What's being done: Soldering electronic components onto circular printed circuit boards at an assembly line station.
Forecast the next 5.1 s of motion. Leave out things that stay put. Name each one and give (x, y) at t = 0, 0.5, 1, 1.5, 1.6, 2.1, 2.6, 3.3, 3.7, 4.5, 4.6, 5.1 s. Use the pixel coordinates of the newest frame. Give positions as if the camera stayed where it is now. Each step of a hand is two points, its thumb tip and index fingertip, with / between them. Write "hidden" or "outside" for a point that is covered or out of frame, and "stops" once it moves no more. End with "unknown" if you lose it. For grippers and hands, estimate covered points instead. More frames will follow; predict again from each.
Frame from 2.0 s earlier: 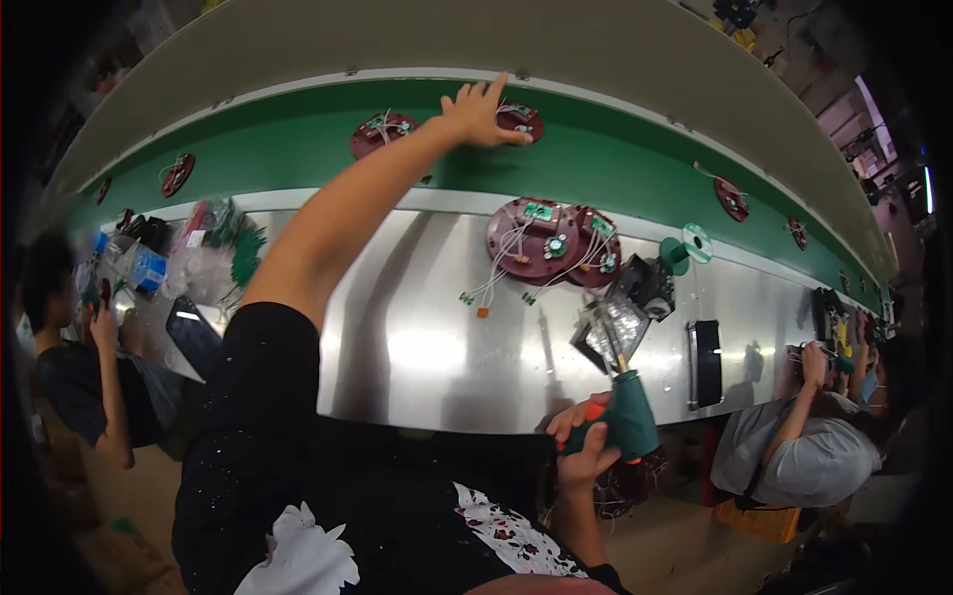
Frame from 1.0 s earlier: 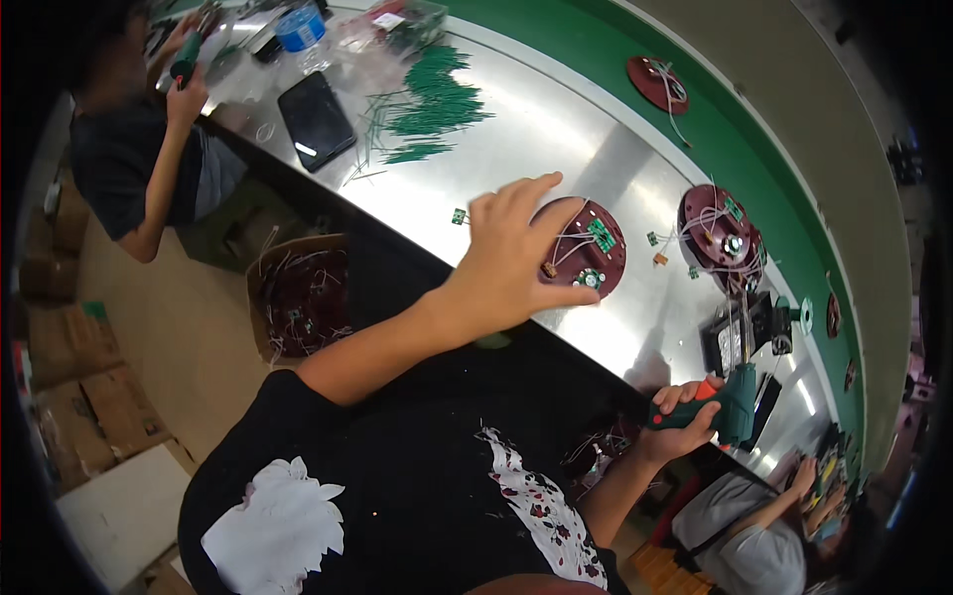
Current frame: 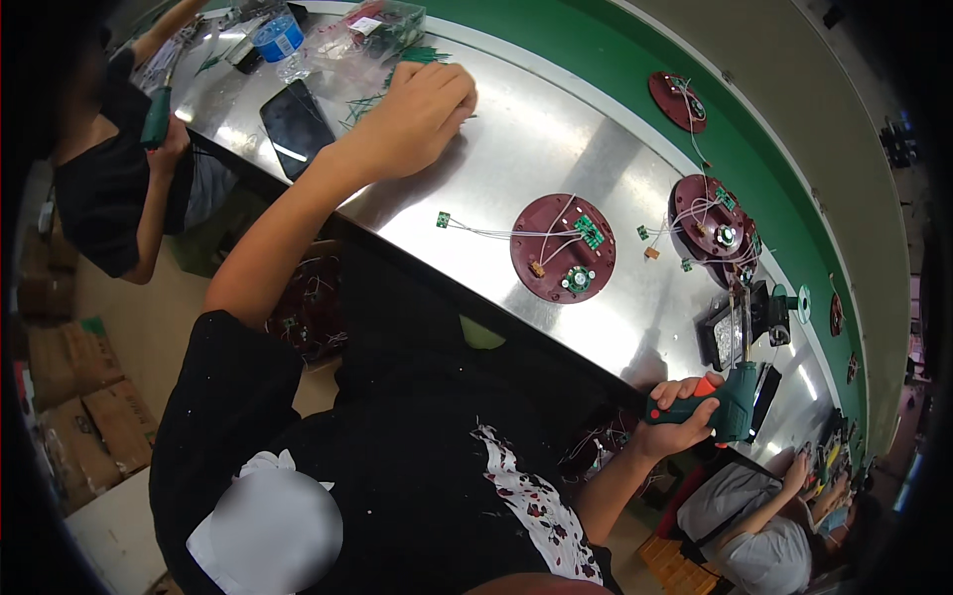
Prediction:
green soldering gun: (731, 400) (691, 402) (653, 381) (647, 378) (648, 378) (675, 380) (679, 381) (649, 373) (650, 373) (654, 372) (654, 372) (661, 375)
short green wire: (472, 116) (594, 216) (595, 227) (594, 228) (595, 228) (596, 226) (601, 221) (600, 229) (600, 230) (600, 230) (601, 231) (577, 214)
left hand: (463, 114)/(470, 108) (597, 218)/(602, 203) (591, 225)/(596, 211) (589, 226)/(596, 212) (589, 226)/(597, 212) (591, 227)/(597, 213) (601, 220)/(593, 208) (594, 226)/(591, 213) (596, 229)/(592, 214) (596, 227)/(593, 214) (595, 227)/(593, 216) (569, 208)/(571, 197)
right hand: (718, 403)/(711, 372) (672, 436)/(673, 369) (633, 415)/(618, 359) (620, 412)/(615, 361) (621, 412)/(618, 359) (656, 412)/(645, 355) (663, 412)/(645, 357) (624, 409)/(622, 354) (623, 410)/(623, 353) (631, 407)/(624, 352) (632, 407)/(624, 354) (641, 410)/(629, 354)

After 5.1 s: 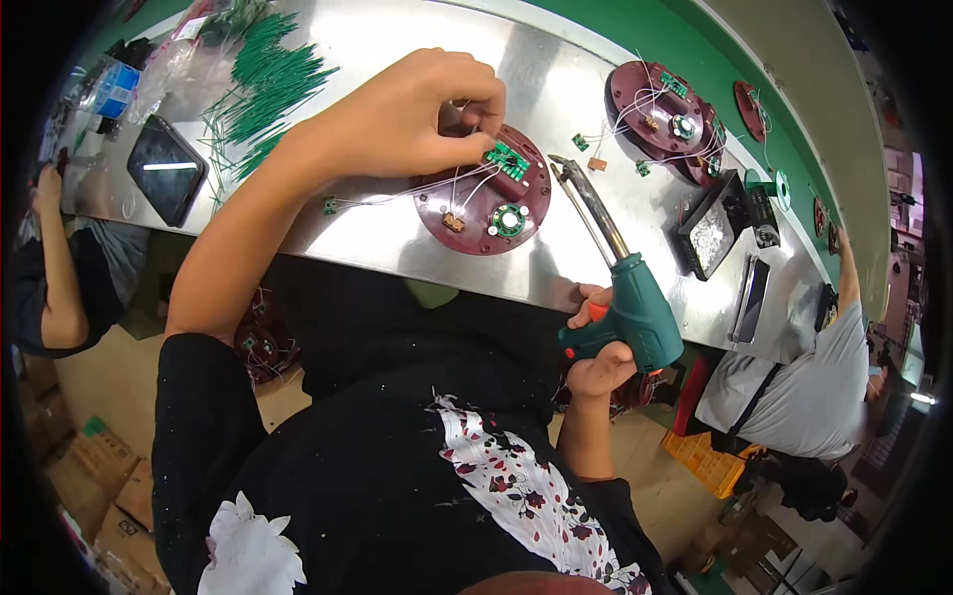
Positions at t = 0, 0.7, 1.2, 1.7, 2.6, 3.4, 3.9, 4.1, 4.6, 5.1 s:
green soldering gun: (640, 308) (677, 327) (644, 325) (631, 318) (629, 315) (643, 319) (632, 316) (642, 318) (631, 317) (665, 332)
left hand: (484, 140)/(483, 126) (537, 178)/(521, 164) (524, 183)/(507, 173) (522, 181)/(505, 171) stops
right hand: (624, 360)/(598, 286) (666, 377)/(631, 298) (634, 377)/(604, 299) (608, 361)/(596, 298) (616, 364)/(597, 295) (627, 368)/(604, 293) (612, 361)/(600, 295) (625, 367)/(604, 293) (607, 359)/(600, 293) (647, 380)/(620, 294)

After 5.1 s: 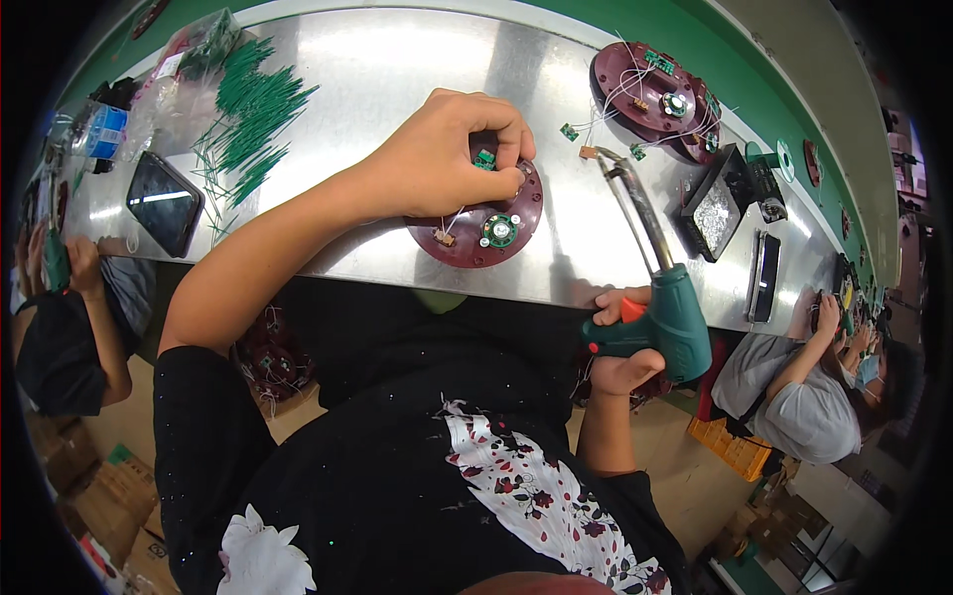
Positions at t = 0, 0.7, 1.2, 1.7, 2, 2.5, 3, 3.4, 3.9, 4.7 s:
green soldering gun: (676, 320) (628, 310) (626, 295) (663, 317) (697, 375) (712, 303) (718, 286) (721, 304) (706, 321) (732, 302)
maroon disc with circuit boards: (475, 204) (475, 204) (475, 204) (475, 204) (475, 204) (475, 204) (479, 202) outside outside outside
maroon disc with circuit boards: hidden (812, 8) (812, 8) (812, 8) (812, 8) (812, 8) (812, 8) (812, 8) (734, 44) (417, 143)
left hand: (514, 180)/(492, 165) (503, 188)/(482, 174) (500, 184)/(482, 170) (504, 182)/(485, 169) (500, 183)/(480, 171) (507, 181)/(489, 167) (444, 255)/(522, 145) outside (659, 57)/(655, 1) (509, 161)/(435, 50)
right hand: (660, 372)/(628, 284) (604, 349)/(590, 294) (608, 337)/(591, 277) (628, 317)/(630, 294) (681, 336)/(684, 326) (687, 301)/(679, 272) (701, 295)/(682, 259) (701, 306)/(687, 268) (686, 323)/(673, 281) (718, 312)/(700, 264)

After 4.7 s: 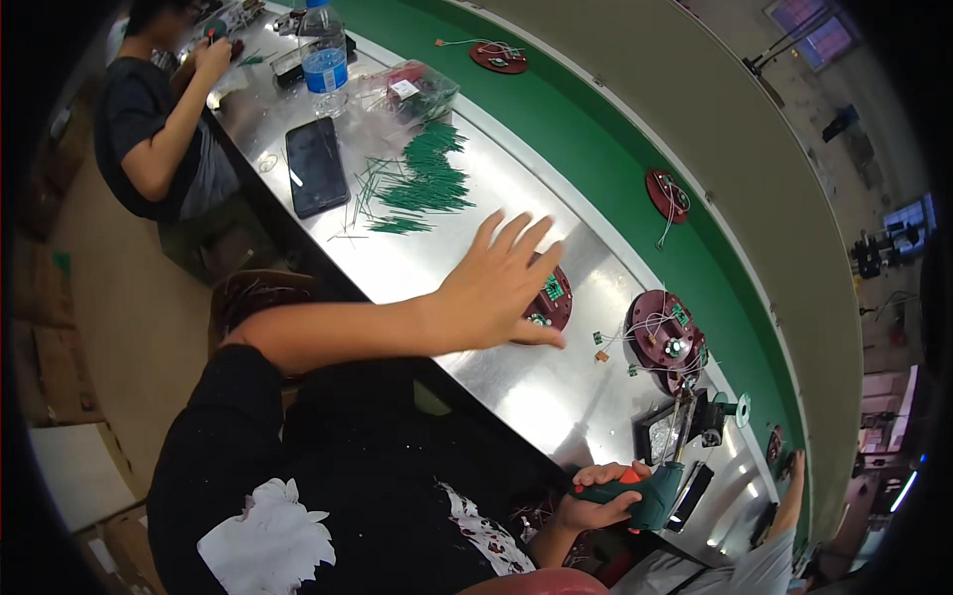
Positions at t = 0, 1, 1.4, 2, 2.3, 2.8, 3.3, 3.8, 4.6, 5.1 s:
green soldering gun: (655, 492) (663, 478) (659, 462) (665, 437) (687, 423) (744, 368) (807, 324) (823, 320) (792, 357) (769, 333)
right hand: (641, 496)/(642, 461) (657, 487)/(646, 453) (652, 469)/(638, 441) (656, 438)/(637, 418) (677, 424)/(654, 404) (739, 366)/(706, 351) (794, 312)/(773, 314) (815, 304)/(796, 306) (789, 346)/(767, 349) (758, 321)/(738, 317)

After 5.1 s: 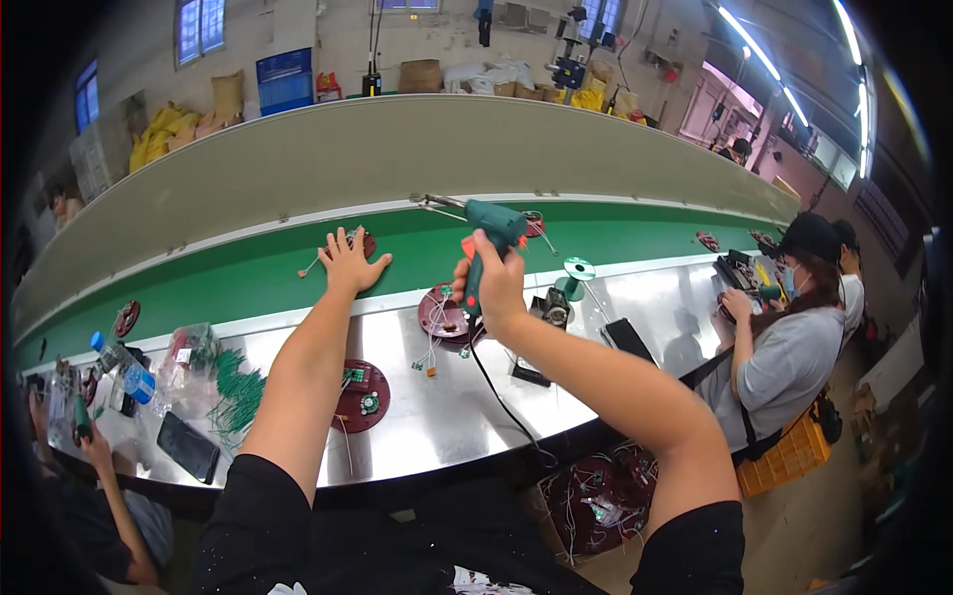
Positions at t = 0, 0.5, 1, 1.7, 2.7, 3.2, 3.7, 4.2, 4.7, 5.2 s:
green soldering gun: (496, 223) (556, 365) (526, 405) (535, 393) (564, 390) (564, 392) (566, 391) (564, 384) stops
maroon disc with circuit boards: (354, 396) (354, 396) (354, 396) (354, 396) (354, 396) (354, 396) (354, 396) (374, 409) (381, 423) (381, 423)
maroon disc with circuit boards: (354, 247) (354, 247) (354, 247) (354, 247) (426, 241) (386, 268) (339, 324) stops
left hand: (387, 256)/(358, 227) (401, 260)/(372, 234) (416, 255)/(387, 228) (438, 255)/(408, 231) (432, 263)/(421, 249) (387, 292)/(370, 276) (339, 383)/(333, 351) (380, 436)/(363, 387) (261, 421)/(255, 416) (257, 430)/(256, 428)
right hand: (476, 230)/(468, 245) (535, 381)/(525, 375) (506, 424)/(501, 412) (515, 409)/(509, 413) (548, 400)/(537, 393) (548, 404)/(535, 396) (550, 404)/(537, 392) (550, 401)/(536, 388) (556, 396)/(543, 382) (554, 396)/(542, 382)

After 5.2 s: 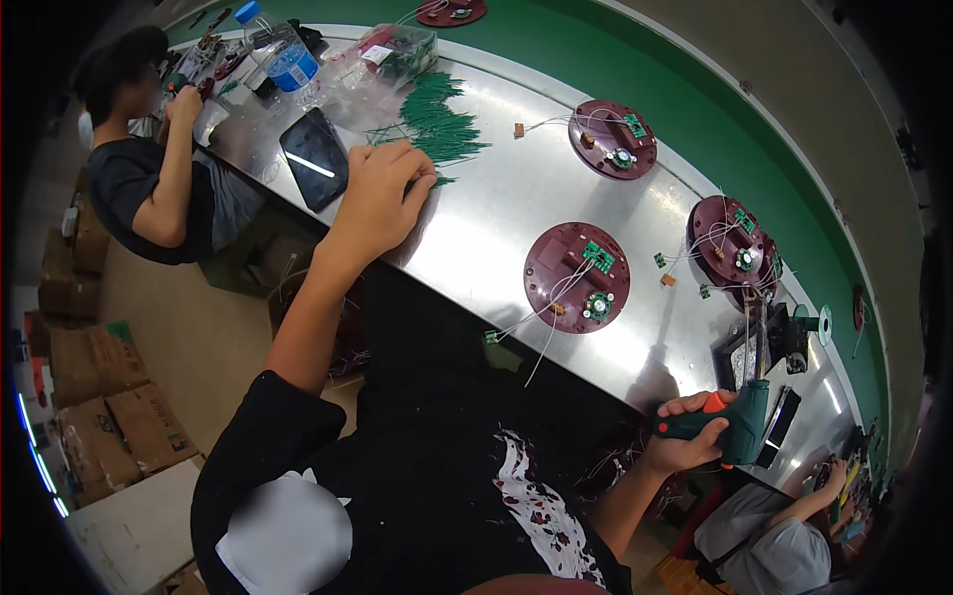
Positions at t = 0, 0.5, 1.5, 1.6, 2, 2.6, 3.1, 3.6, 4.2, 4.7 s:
green soldering gun: (744, 419) (741, 422) (664, 381) (662, 379) (660, 381) (694, 389) (715, 401) (715, 408) (703, 414) (677, 407)
maroon disc with circuit boards: (576, 277) (576, 277) (576, 277) (576, 277) (576, 277) (576, 277) (577, 296) (578, 300) stops
short green wire: (432, 174) (449, 158) (601, 254) (600, 255) (601, 254) (600, 257) hidden hidden hidden hidden
left hand: (428, 181)/(428, 178) (450, 161)/(448, 159) (591, 253)/(610, 228) (592, 254)/(613, 226) (592, 252)/(614, 223) (591, 256)/(609, 230) (572, 271)/(580, 254) (608, 282)/(607, 273) (606, 280)/(599, 275) (602, 281)/(598, 276)
right hand: (725, 419)/(727, 388) (724, 422)/(723, 391) (632, 400)/(665, 352) (627, 396)/(668, 350) (623, 397)/(662, 350) (679, 411)/(661, 371) (706, 429)/(680, 380) (704, 435)/(679, 385) (682, 437)/(679, 386) (652, 424)/(666, 375)

